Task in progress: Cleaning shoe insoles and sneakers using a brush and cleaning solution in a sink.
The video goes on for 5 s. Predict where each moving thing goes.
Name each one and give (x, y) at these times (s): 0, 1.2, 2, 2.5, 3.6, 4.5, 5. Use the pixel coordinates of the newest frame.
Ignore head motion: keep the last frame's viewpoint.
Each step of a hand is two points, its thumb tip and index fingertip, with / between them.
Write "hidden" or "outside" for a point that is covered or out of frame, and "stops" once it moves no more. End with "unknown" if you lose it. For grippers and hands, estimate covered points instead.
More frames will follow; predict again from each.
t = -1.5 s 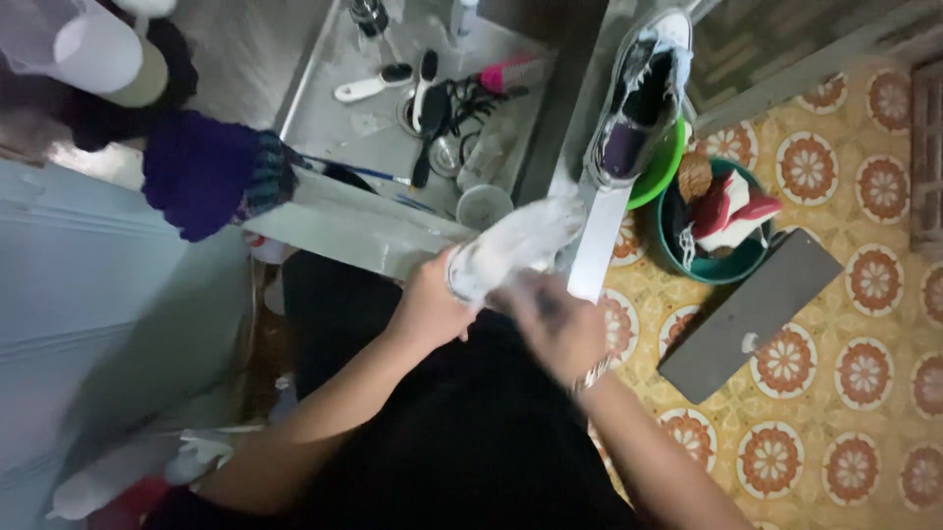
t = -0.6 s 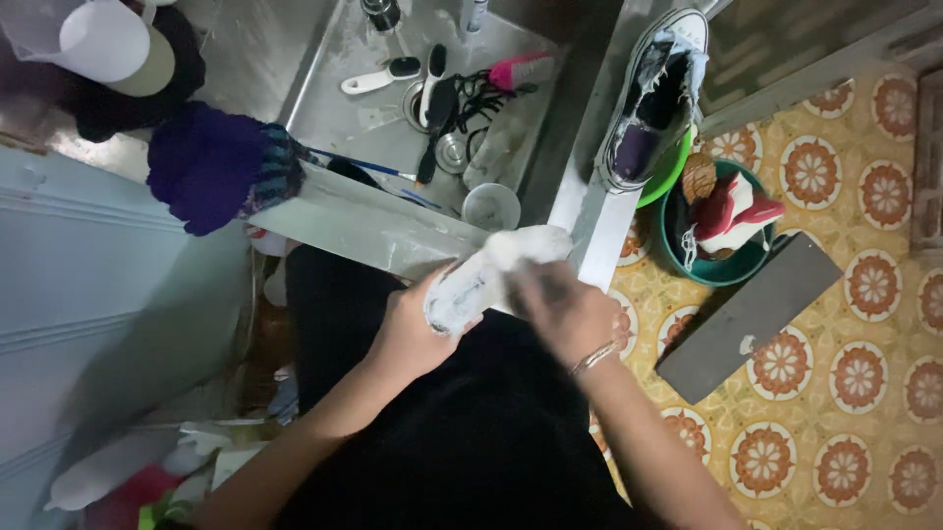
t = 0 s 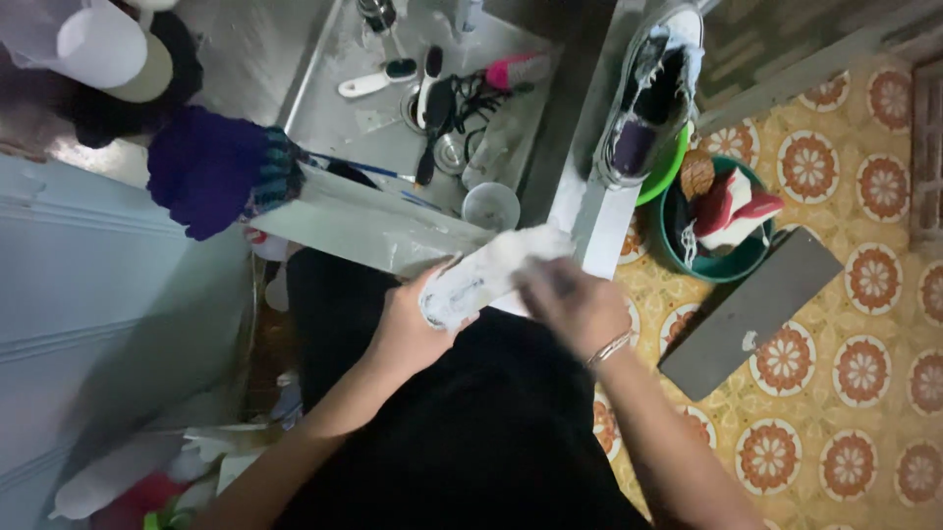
soapy shoe insole: (491, 272) (469, 285) (403, 237) (417, 234) (464, 269) (467, 275) (474, 277)
grey-handled scrub brush: (522, 265) (523, 267) (490, 199) (502, 191) (480, 262) (510, 240) (529, 245)
left hand: (475, 313)/(458, 257) (452, 316)/(443, 258) (403, 285)/(365, 233) (396, 284)/(389, 254) (446, 310)/(447, 284) (447, 314)/(444, 283) (449, 316)/(449, 289)
right hand: (530, 273)/(545, 261) (528, 274)/(539, 256) (506, 218)/(507, 207) (519, 207)/(519, 194) (493, 263)/(512, 251) (512, 257)/(534, 253) (513, 271)/(534, 262)

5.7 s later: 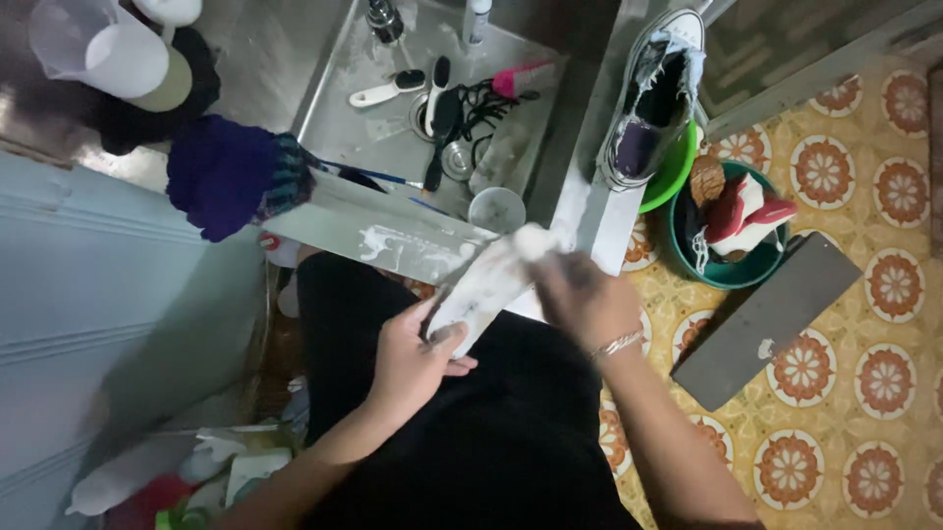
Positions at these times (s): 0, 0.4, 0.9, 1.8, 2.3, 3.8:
soapy shoe insole: (486, 289) (501, 280) (492, 284) (506, 267) (491, 285) (471, 294)
grey-handled scrub brush: (542, 256) (501, 302) (513, 286) (481, 311) (558, 255) (535, 271)
left hand: (463, 327)/(461, 303) (463, 325)/(455, 281) (465, 326)/(456, 277) (487, 319)/(473, 273) (480, 334)/(466, 277) (456, 328)/(445, 275)
right hand: (529, 279)/(547, 275) (514, 289)/(532, 284) (514, 299)/(534, 286) (495, 308)/(513, 289) (537, 274)/(560, 269) (537, 284)/(547, 261)

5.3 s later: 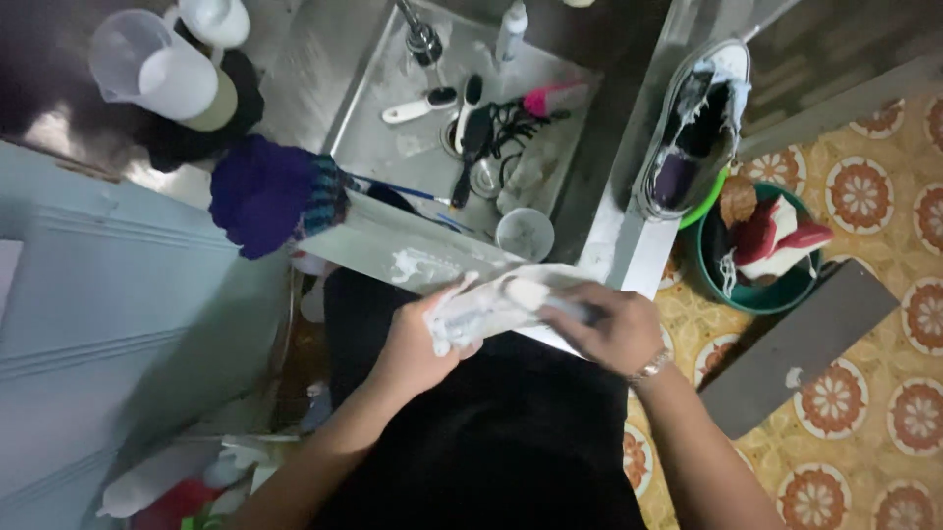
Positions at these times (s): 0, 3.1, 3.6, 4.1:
soapy shoe insole: (498, 302) hidden hidden (587, 194)
grey-handled scrub brush: (550, 302) hidden hidden (551, 83)
black spray wand: hidden (479, 323) (616, 264) (780, 415)
right hand: (546, 311)/(563, 291) (471, 293)/(467, 288) (621, 288)/(619, 272) (690, 392)/(702, 390)

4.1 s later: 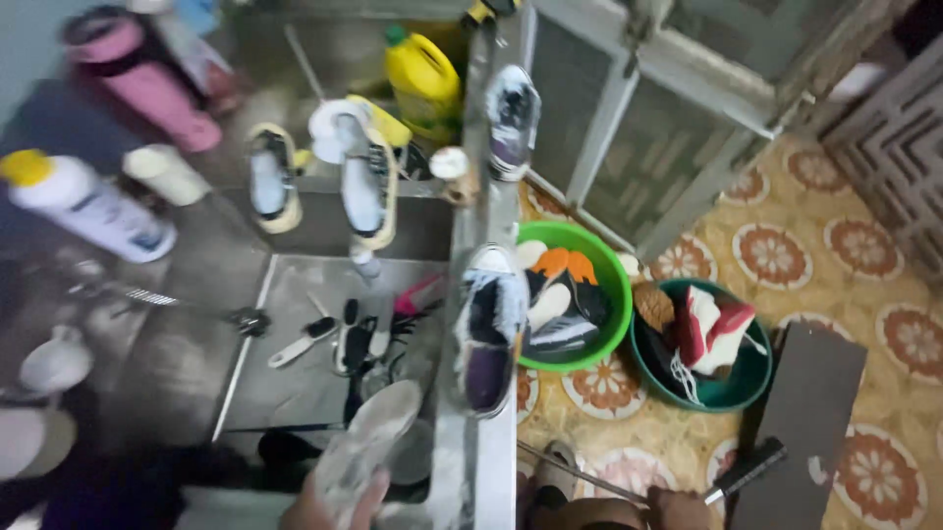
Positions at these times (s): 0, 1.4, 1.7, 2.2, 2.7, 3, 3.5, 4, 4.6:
soapy shoe insole: (365, 449) (275, 478) (278, 489) (268, 491) (272, 485) (258, 481) (279, 470) (309, 450) (314, 451)
black spray wand: (729, 478) outside (483, 467) (524, 514) (474, 523) (434, 528) outside outside outside
left hand: (369, 502)/(339, 470) (297, 514)/(249, 483) (300, 519)/(253, 488) (293, 509)/(243, 480) (297, 511)/(244, 487) (289, 504)/(240, 484) (307, 487)/(259, 472) (323, 464)/(288, 436) (330, 473)/(307, 437)
right hand: (644, 503)/(655, 493) outside (468, 521)/(473, 497) outside/(509, 500) outside outside/(419, 521) outside outside outside

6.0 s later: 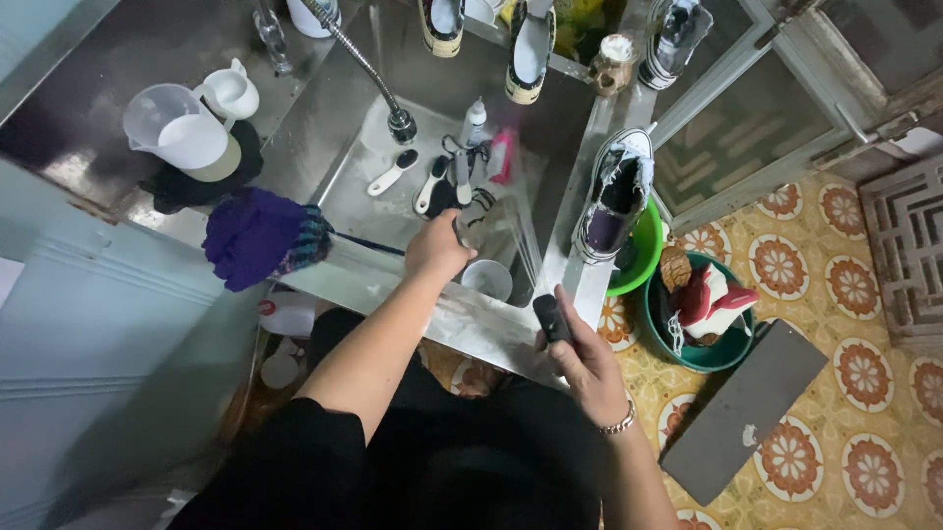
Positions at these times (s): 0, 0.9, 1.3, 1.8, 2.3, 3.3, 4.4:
soapy shoe insole: (471, 231) (471, 222) (473, 222) (471, 224) (471, 223) (468, 218) (439, 236)
black spray wand: (554, 330) (561, 316) (567, 315) (574, 324) (577, 322) (545, 327) (559, 310)
purple and teal cloth: (264, 237) (264, 237) (264, 237) (264, 237) (264, 237) (264, 237) (236, 256)
left hand: (475, 253)/(456, 212) (460, 242)/(452, 207) (456, 244)/(450, 208) (467, 241)/(452, 208) (470, 239)/(448, 201) (459, 214)/(458, 207) (338, 225)/(320, 188)
right hand: (548, 351)/(563, 290) (560, 329)/(559, 294) (570, 321)/(563, 289) (578, 334)/(568, 300) (579, 333)/(578, 297) (554, 338)/(535, 303) (570, 300)/(549, 315)

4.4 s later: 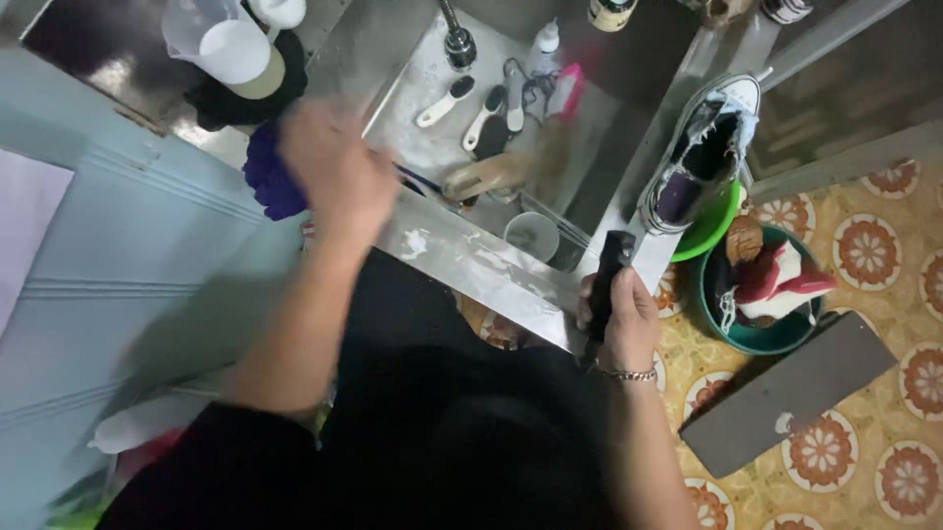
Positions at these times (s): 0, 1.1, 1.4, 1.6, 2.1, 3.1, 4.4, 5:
black spray wand: (610, 277) (662, 322) (638, 318) (621, 311) (623, 308) (594, 325) (591, 317) (599, 315)
purple and teal cloth: (280, 169) (597, 230) (599, 245) (574, 229) (581, 221) (505, 184) (431, 174) (310, 157)
left hand: (387, 149)/(371, 105) (619, 250)/(611, 205) (615, 249)/(615, 219) (592, 212)/(575, 196) (594, 207)/(576, 196) (519, 168)/(505, 154) (435, 157)/(406, 140) (311, 161)/(272, 134)
right hand: (625, 268)/(598, 280) (696, 328)/(676, 287) (663, 314)/(638, 286) (637, 306)/(609, 303) (633, 301)/(607, 296) (582, 336)/(614, 294) (602, 328)/(592, 277) (639, 331)/(595, 265)

